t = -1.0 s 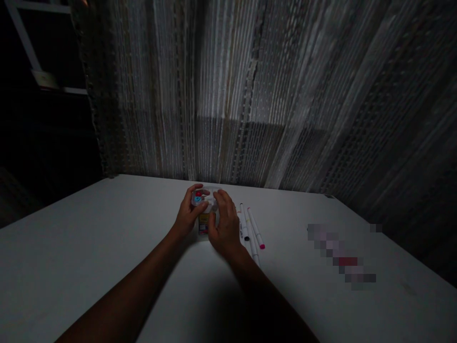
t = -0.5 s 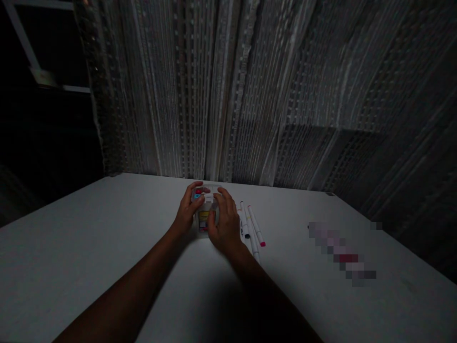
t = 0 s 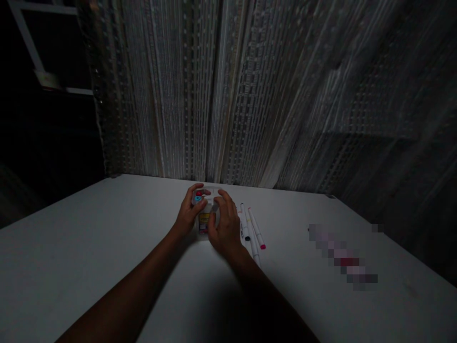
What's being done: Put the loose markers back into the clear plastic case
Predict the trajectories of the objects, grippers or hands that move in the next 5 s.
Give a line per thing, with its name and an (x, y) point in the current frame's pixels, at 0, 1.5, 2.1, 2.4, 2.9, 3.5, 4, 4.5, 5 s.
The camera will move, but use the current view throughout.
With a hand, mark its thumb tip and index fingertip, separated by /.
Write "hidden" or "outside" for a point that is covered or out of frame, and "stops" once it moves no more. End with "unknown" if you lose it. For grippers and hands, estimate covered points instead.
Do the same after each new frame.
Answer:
blue-capped white marker: hidden (237, 234) (246, 180) (208, 182) (208, 189) (205, 197) stops
left hand: (207, 198)/(202, 185) (211, 205)/(198, 183) stops
right hand: (214, 212)/(212, 197) (235, 223)/(235, 219) (241, 175)/(247, 173) (201, 178)/(205, 185) (198, 190)/(198, 189) (197, 186)/(194, 187) (213, 193)/(210, 192) (211, 195)/(211, 201) (200, 184)/(200, 188)

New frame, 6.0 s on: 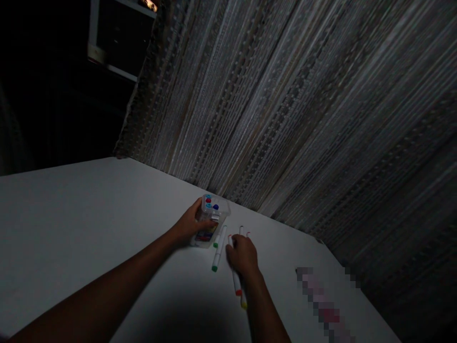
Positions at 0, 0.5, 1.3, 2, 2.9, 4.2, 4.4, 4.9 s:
pink-capped white marker: (248, 235) (248, 235) (250, 250) (247, 258) (261, 216) (214, 202) stops
right hand: (231, 243)/(231, 237) (228, 247)/(228, 241) (246, 241)/(248, 234) (247, 245)/(242, 238) (260, 206)/(264, 199) (215, 195)/(210, 196) (214, 196)/(209, 196) (237, 219)/(232, 216)

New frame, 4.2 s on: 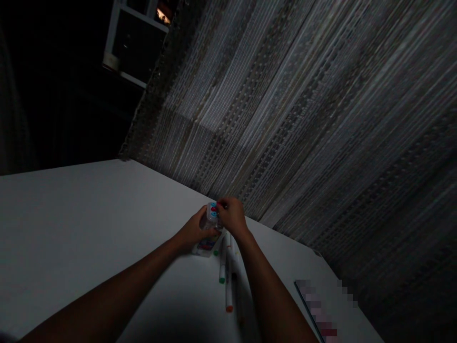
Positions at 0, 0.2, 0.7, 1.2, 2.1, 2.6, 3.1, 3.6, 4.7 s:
orange-capped white marker: (228, 279) (228, 279) (228, 279) (231, 282) (228, 281) (229, 284) (227, 288) (226, 287) hidden
right hand: (219, 204)/(214, 205) (218, 205)/(213, 205) (239, 229)/(234, 225) (227, 253)/(228, 248) (227, 254)/(226, 247) (226, 257)/(225, 250) stops

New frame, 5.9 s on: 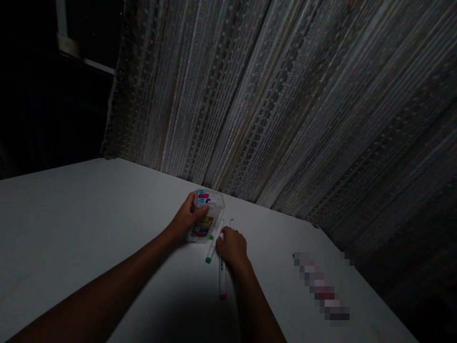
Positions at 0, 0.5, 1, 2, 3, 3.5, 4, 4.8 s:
left hand: (210, 203)/(206, 196) (211, 206)/(206, 196) (210, 204)/(206, 195) (211, 204)/(203, 189) (184, 227)/(177, 203) (205, 200)/(198, 179) (214, 187)/(210, 162) (204, 201)/(203, 186)

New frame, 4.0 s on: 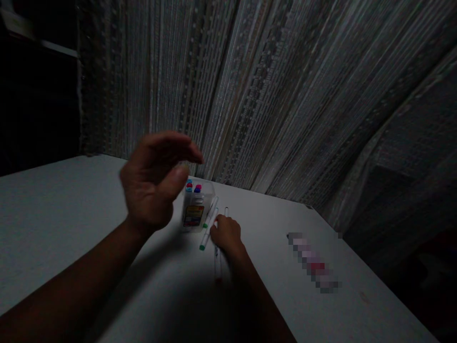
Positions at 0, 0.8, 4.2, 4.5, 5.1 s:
left hand: (183, 171)/(180, 143) (191, 190)/(191, 175) (150, 250)/(150, 240) (174, 182)/(176, 181) outside

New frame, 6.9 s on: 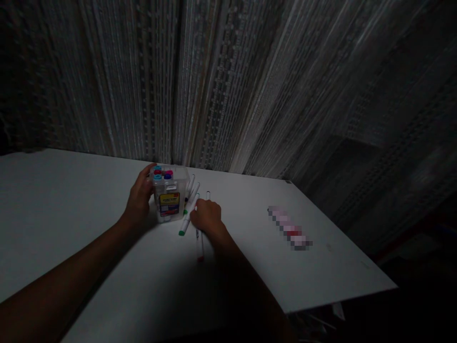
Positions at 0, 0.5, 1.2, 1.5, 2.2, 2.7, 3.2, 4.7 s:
orange-capped white marker: (199, 235) (199, 233) (200, 222) (199, 219) (195, 228) (195, 228) (195, 227) (166, 171)
left hand: (150, 175)/(155, 164) (149, 162)/(158, 157) (156, 179)/(156, 164) (157, 179)/(155, 164) (156, 169)/(160, 160) unknown
right hand: (196, 210)/(197, 208) (196, 210)/(197, 207) (199, 195)/(201, 189) (200, 193)/(202, 186) (194, 202)/(196, 197) (193, 202)/(195, 197) (194, 201)/(195, 197) (163, 164)/(162, 168)

